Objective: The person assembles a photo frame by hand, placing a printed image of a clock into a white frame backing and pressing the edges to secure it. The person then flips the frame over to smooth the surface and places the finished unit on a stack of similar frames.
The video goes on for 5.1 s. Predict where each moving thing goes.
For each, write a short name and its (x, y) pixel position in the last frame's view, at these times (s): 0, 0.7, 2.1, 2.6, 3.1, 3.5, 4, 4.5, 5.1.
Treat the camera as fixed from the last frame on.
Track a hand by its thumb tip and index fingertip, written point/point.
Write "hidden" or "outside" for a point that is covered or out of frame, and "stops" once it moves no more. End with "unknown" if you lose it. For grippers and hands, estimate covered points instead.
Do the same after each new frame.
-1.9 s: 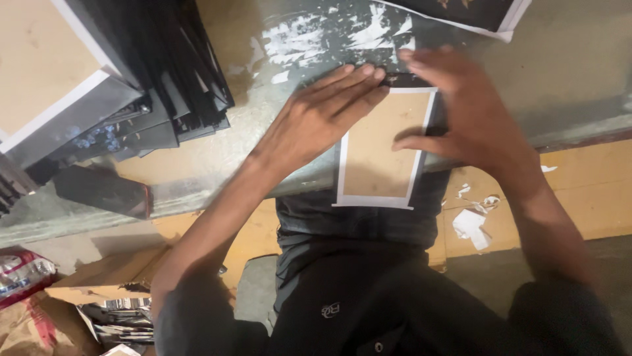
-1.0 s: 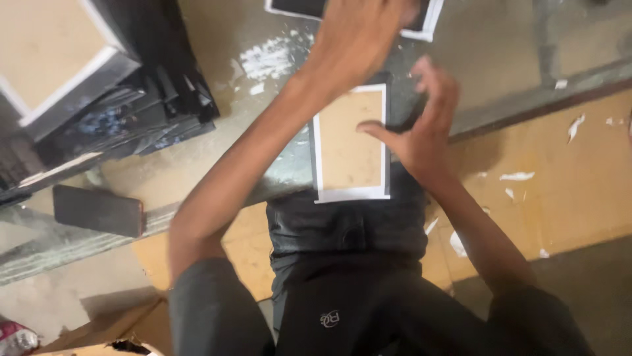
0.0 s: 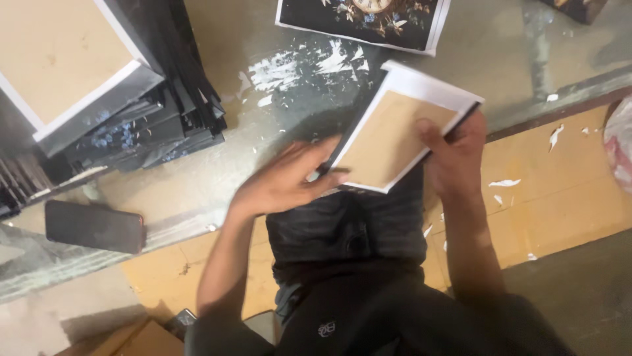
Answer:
clock-print covered board: (400, 131) (356, 146) (345, 142) (339, 147) (335, 147) (344, 142) (91, 40) (54, 27) (54, 27)
left hand: (346, 168)/(352, 131) (314, 105)/(335, 110) (318, 125)/(330, 101) (288, 39)/(285, 27) unknown
right hand: (420, 120)/(429, 98) (400, 107)/(397, 106) (352, 149)/(342, 97) (347, 148)/(342, 111) (345, 145)/(415, 71) (347, 183)/(390, 91) (373, 131)/(418, 76) (379, 121)/(413, 90) (430, 87)/(453, 67)

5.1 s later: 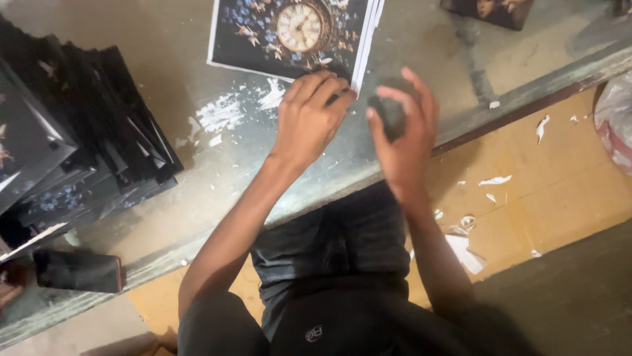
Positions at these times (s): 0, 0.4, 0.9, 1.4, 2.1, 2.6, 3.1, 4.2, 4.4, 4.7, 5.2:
clock-print covered board: (294, 26) (294, 26) (293, 41) (294, 35) outside (273, 171) (297, 237) (299, 174) (305, 174) (306, 182) (309, 199)
left hand: (346, 103)/(350, 94) (346, 110)/(342, 100) (338, 105)/(342, 91) (348, 97)/(342, 82) (282, 19)/(282, 15) (162, 173)/(177, 162) (277, 239)/(282, 184) (241, 189)/(245, 157) (252, 185)/(246, 156) (289, 156)/(273, 162) (254, 203)/(241, 141)
right hand: (369, 114)/(386, 92) (355, 101)/(360, 92) (350, 109)/(358, 102) (356, 105)/(363, 97) (332, 121)/(338, 90) (362, 156)/(341, 133) (330, 210)/(322, 197) (330, 177)/(345, 114) (328, 179)/(359, 106) (312, 202)/(353, 117) (363, 197)/(361, 186)

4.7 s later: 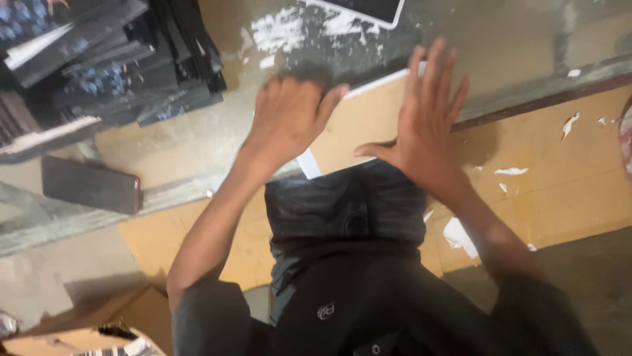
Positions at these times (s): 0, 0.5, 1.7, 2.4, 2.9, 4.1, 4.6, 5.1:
clock-print covered board: (357, 121) (366, 135) (376, 97) (381, 101) (362, 115) (351, 130) (345, 134) (335, 123)
left hand: (344, 88)/(319, 95) (329, 115)/(344, 26) (290, 106)/(301, 68) (336, 142)/(346, 92) (310, 59)/(341, 70) (330, 107)/(341, 84) unknown
right hand: (351, 149)/(426, 55) (418, 145)/(415, 135) (392, 123)/(448, 48) (411, 98)/(503, 45) (412, 50)/(398, 60) (366, 128)/(360, 64) (361, 121)/(356, 94) (369, 114)/(455, 43)

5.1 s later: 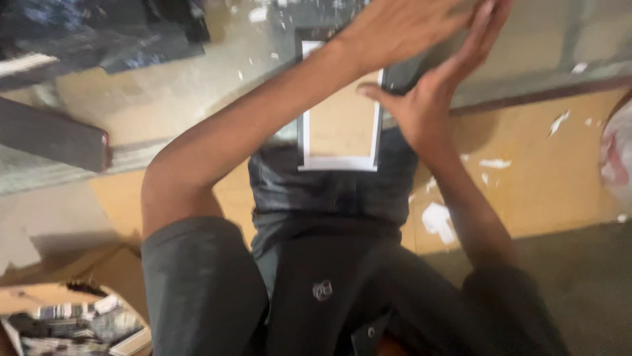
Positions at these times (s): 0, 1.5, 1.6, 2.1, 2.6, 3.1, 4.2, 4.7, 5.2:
clock-print covered board: (342, 107) outside (471, 18) (387, 56) (362, 57) (343, 72) (339, 95) (330, 94) (338, 81)
left hand: (437, 15)/outside (323, 11)/outside (356, 77)/(370, 66) (337, 26)/(376, 33) (345, 45)/(358, 34) (319, 50)/(331, 39) unknown
right hand: (377, 103)/(482, 40) (487, 85)/(573, 59) (499, 69)/(528, 37) (480, 42)/(447, 77) (439, 46)/(435, 46) (395, 52)/(395, 30) (356, 111)/(360, 70) (356, 106)/(441, 36) (346, 135)/(409, 28)

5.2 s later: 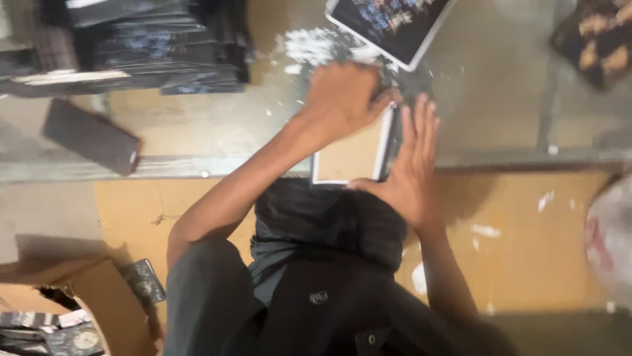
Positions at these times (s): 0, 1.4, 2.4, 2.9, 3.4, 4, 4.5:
clock-print covered board: (351, 143) (146, 5) stops
clock-print covered board: (393, 20) outside (416, 79) (411, 88) (408, 98) (417, 96) (419, 97)
left hand: (393, 94)/(371, 76) (410, 57)/(422, 29) (376, 154)/(395, 127) (378, 152)/(384, 151) (378, 154)/(382, 149) (405, 172)/(397, 155) (398, 159)/(388, 148)
right hand: (348, 185)/(411, 107) (419, 133)/(433, 120) (382, 161)/(409, 147) (383, 162)/(399, 157) (393, 165)/(404, 161) (418, 169)/(415, 169) (425, 177)/(416, 174)

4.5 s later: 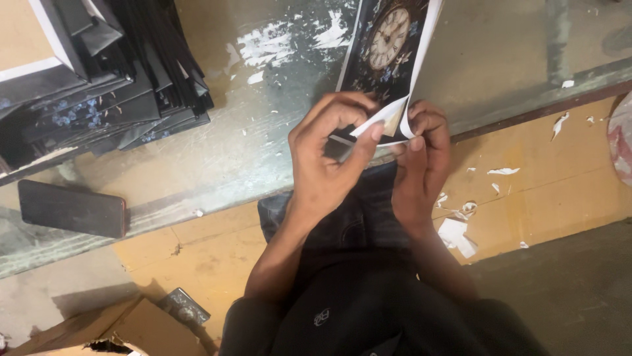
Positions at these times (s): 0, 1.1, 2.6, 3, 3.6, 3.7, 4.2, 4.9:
clock-print covered board: (388, 51) (377, 60) (312, 125) (350, 163) (351, 101) (353, 99) (348, 108) (358, 102)
clock-print sheet: (407, 117) (398, 112) outside hidden hidden hidden hidden hidden
left hand: (384, 129)/(370, 120) (379, 131)/(371, 119) (216, 114)/(227, 114) (303, 132)/(316, 101) (304, 97)/(323, 53) (306, 102)/(324, 62) (262, 120)/(269, 91) (330, 125)/(333, 93)
right hand: (419, 138)/(409, 135) (399, 136)/(395, 132) (525, 43)/(493, 2) (402, 146)/(390, 129) (388, 67)/(377, 49) (392, 67)/(377, 53) (384, 109)/(417, 49) (408, 148)/(410, 141)

